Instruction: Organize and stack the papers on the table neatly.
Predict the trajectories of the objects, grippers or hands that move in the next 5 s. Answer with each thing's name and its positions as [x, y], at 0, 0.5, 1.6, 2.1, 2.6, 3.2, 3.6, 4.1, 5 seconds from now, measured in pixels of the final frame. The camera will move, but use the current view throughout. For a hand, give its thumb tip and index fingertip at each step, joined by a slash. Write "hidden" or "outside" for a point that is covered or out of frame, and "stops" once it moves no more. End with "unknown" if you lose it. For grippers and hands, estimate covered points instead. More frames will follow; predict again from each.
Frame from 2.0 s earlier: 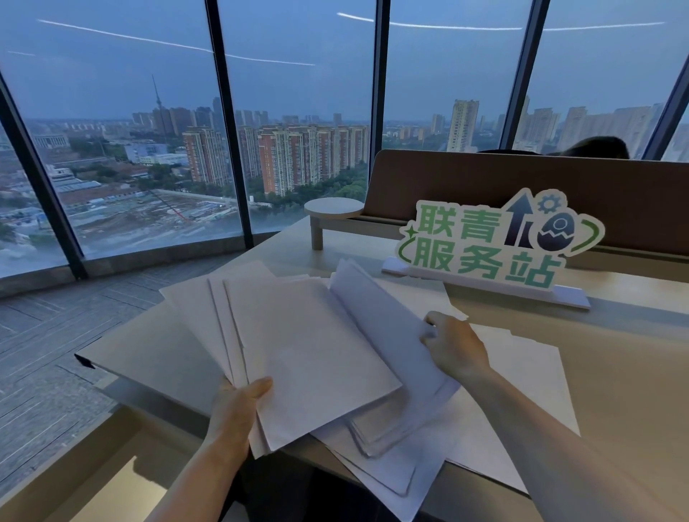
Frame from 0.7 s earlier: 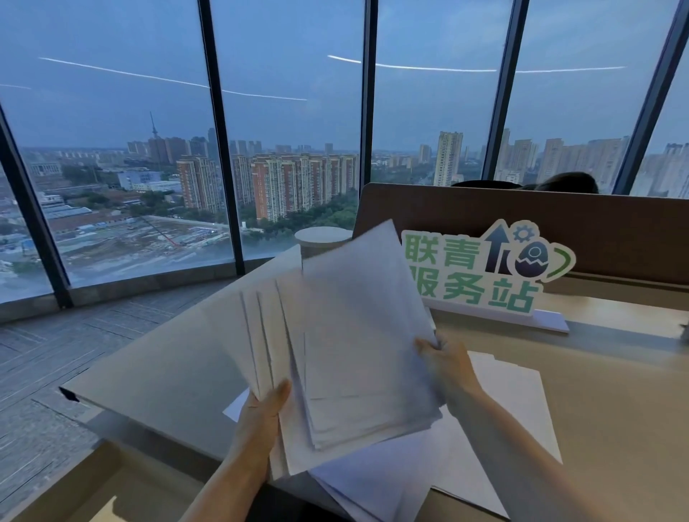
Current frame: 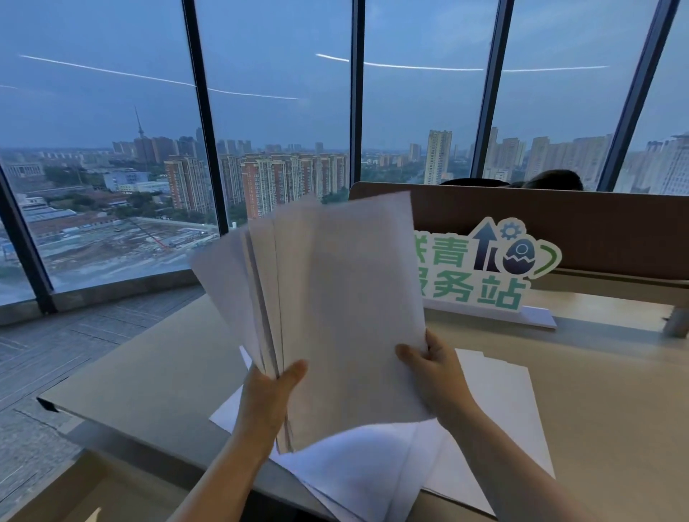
stack of white paper sheets: [339, 321] [354, 344] [353, 350] [354, 354] [413, 345] [648, 435] outside outside [642, 436]
left hand: [306, 360]/[289, 343] [267, 329]/[284, 325] [249, 296]/[266, 306] [305, 363]/[293, 327] [359, 347]/[348, 328] [522, 411]/[523, 402] [603, 461]/[612, 456] [626, 474]/[612, 473] [514, 424]/[502, 413]
right hand: [398, 350]/[397, 336] [411, 339]/[410, 322] [414, 335]/[405, 317] [405, 353]/[402, 329] [447, 339]/[450, 323] [654, 411]/[651, 386] outside outside [545, 420]/[547, 391]

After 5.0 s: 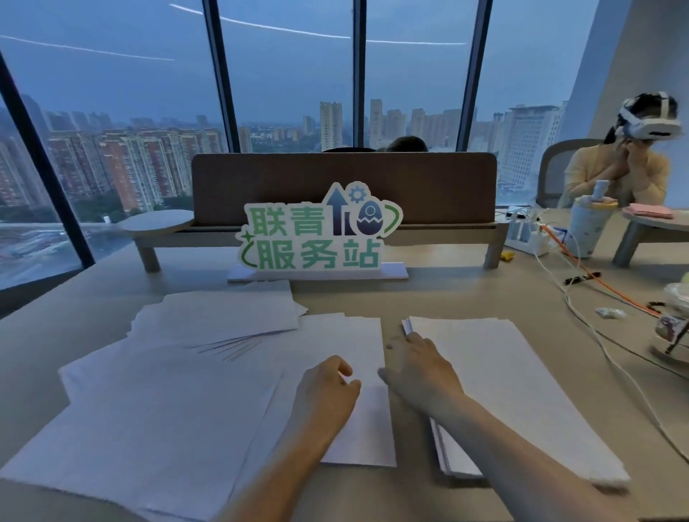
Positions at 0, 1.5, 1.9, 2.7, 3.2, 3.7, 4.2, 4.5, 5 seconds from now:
bundle of loose white paper sheets: [156, 430] [161, 425] [231, 334] [290, 337] [300, 321] [312, 313] [305, 344] [271, 356] [275, 321]
small sheaf of white paper: [221, 315] [221, 315] [221, 315] [192, 319] [194, 319] [235, 291] [290, 335] hidden hidden
left hand: [357, 373]/[349, 366] [143, 430]/[136, 412] [154, 386]/[147, 367] [230, 365]/[226, 339] [203, 339]/[212, 337] [198, 334]/[205, 332] [278, 354]/[285, 357] [316, 360]/[321, 379] [237, 323]/[205, 308]
right hand: [380, 362]/[385, 336] [235, 385]/[239, 384] [282, 321]/[283, 324] [339, 326]/[343, 337] [356, 326]/[345, 327] [364, 334]/[351, 326] [332, 365]/[321, 355] [324, 336]/[329, 357] [329, 344]/[321, 335]

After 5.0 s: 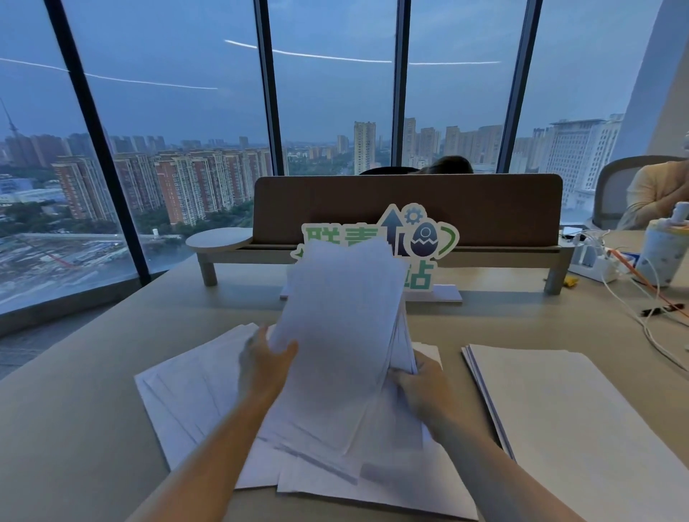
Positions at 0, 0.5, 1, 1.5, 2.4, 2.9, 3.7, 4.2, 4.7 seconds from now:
bundle of loose white paper sheets: [339, 344] [334, 337] [334, 325] [357, 379] [369, 406] [366, 396] [336, 344] [335, 371] [312, 392]
left hand: [298, 344]/[266, 327] [291, 359]/[286, 351] [301, 363]/[294, 349] [314, 395]/[314, 395] [319, 414]/[316, 406] [316, 409]/[309, 408] [287, 375]/[286, 363] [223, 403]/[225, 384] [230, 419]/[228, 388]
right hand: [390, 371]/[383, 361] [396, 329]/[377, 331] [373, 361]/[378, 338] [397, 376]/[394, 376] [424, 409]/[423, 402] [404, 389]/[402, 376] [383, 359]/[382, 336] [377, 372]/[373, 365] [360, 382]/[358, 374]

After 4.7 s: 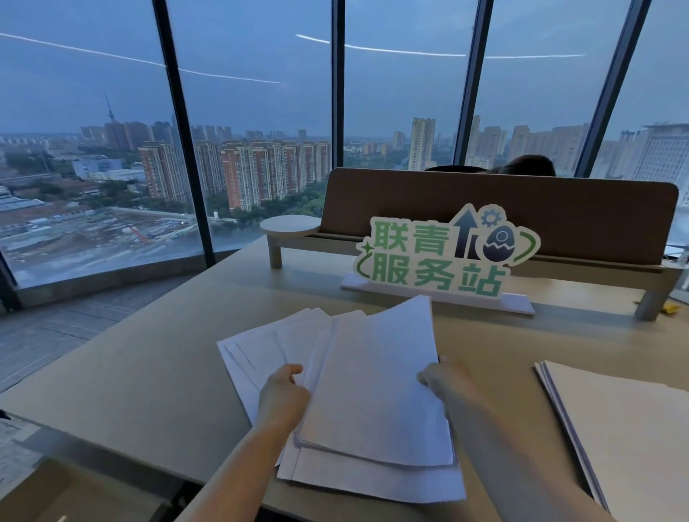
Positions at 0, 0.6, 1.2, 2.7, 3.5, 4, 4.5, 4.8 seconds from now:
bundle of loose white paper sheets: [377, 382] [373, 369] [353, 373] [309, 382] [322, 290] [339, 306] [360, 300] [424, 308]
left hand: [300, 394]/[298, 365] [294, 391]/[300, 364] [270, 383]/[263, 359] [259, 395]/[248, 364] [278, 305]/[268, 295] [309, 336]/[300, 326] [329, 342]/[321, 333] [394, 342]/[381, 327]
right hand: [426, 380]/[423, 372] [413, 353]/[402, 347] [391, 350]/[384, 321] [337, 361]/[342, 348] [365, 275]/[374, 261] [391, 326]/[388, 315] [415, 340]/[410, 327] [484, 336]/[478, 322]

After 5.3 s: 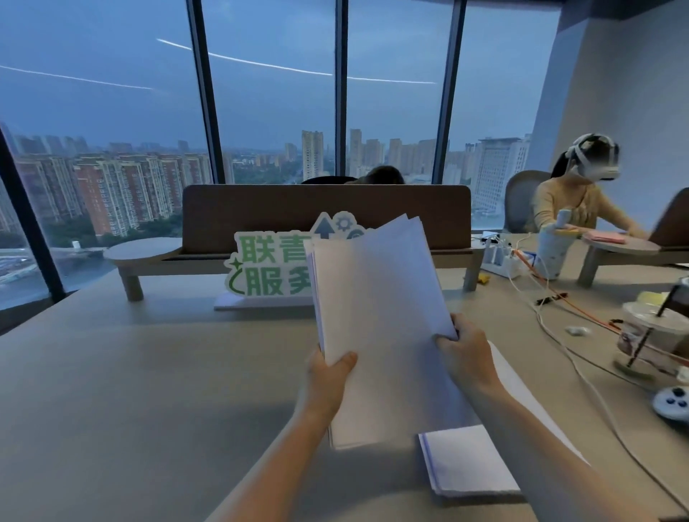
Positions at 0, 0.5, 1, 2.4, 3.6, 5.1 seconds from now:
stack of white paper sheets: [484, 441] [484, 441] [484, 441] [456, 411] [373, 323] [338, 307]
bundle of loose white paper sheets: [385, 334] [456, 382] [473, 404] hidden hidden hidden
left hand: [352, 354]/[346, 342] [417, 392]/[417, 381] [436, 415]/[436, 410] [382, 417]/[378, 400] [328, 367]/[313, 355] [280, 303]/[277, 297]
right hand: [438, 336]/[433, 327] [512, 381]/[498, 370] [538, 412]/[537, 406] [472, 402]/[480, 396] [399, 351]/[404, 328] [415, 307]/[455, 270]

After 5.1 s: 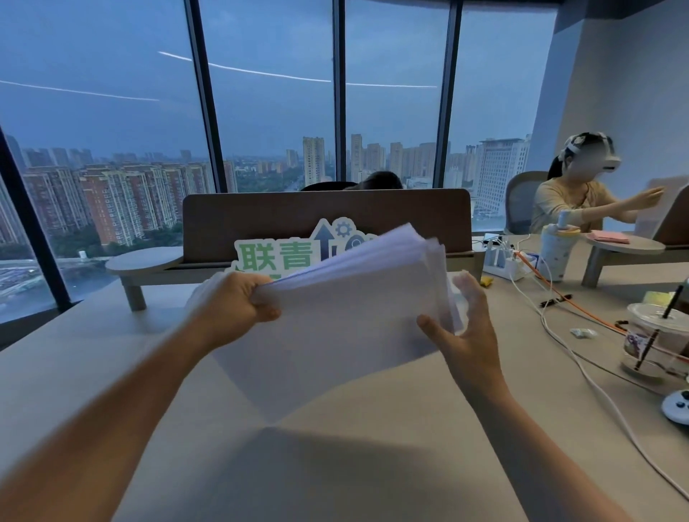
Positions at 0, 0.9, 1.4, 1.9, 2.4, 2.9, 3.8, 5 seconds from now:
stack of white paper sheets: [334, 317] [331, 373] [327, 374] [324, 365] [323, 368] [320, 370] [318, 371] [322, 376]
left hand: [281, 311]/[278, 305] [256, 343]/[229, 296] [272, 362]/[257, 348] [274, 382]/[255, 364] [271, 397]/[255, 376] [269, 386]/[248, 363] [257, 384]/[245, 358] [268, 372]/[253, 358]
right hand: [416, 314]/[456, 275] [404, 363]/[406, 354] [401, 363]/[403, 340] [398, 374]/[397, 354] [396, 363]/[405, 345] [397, 324]/[399, 298] [385, 319]/[392, 293] [382, 364]/[385, 353]

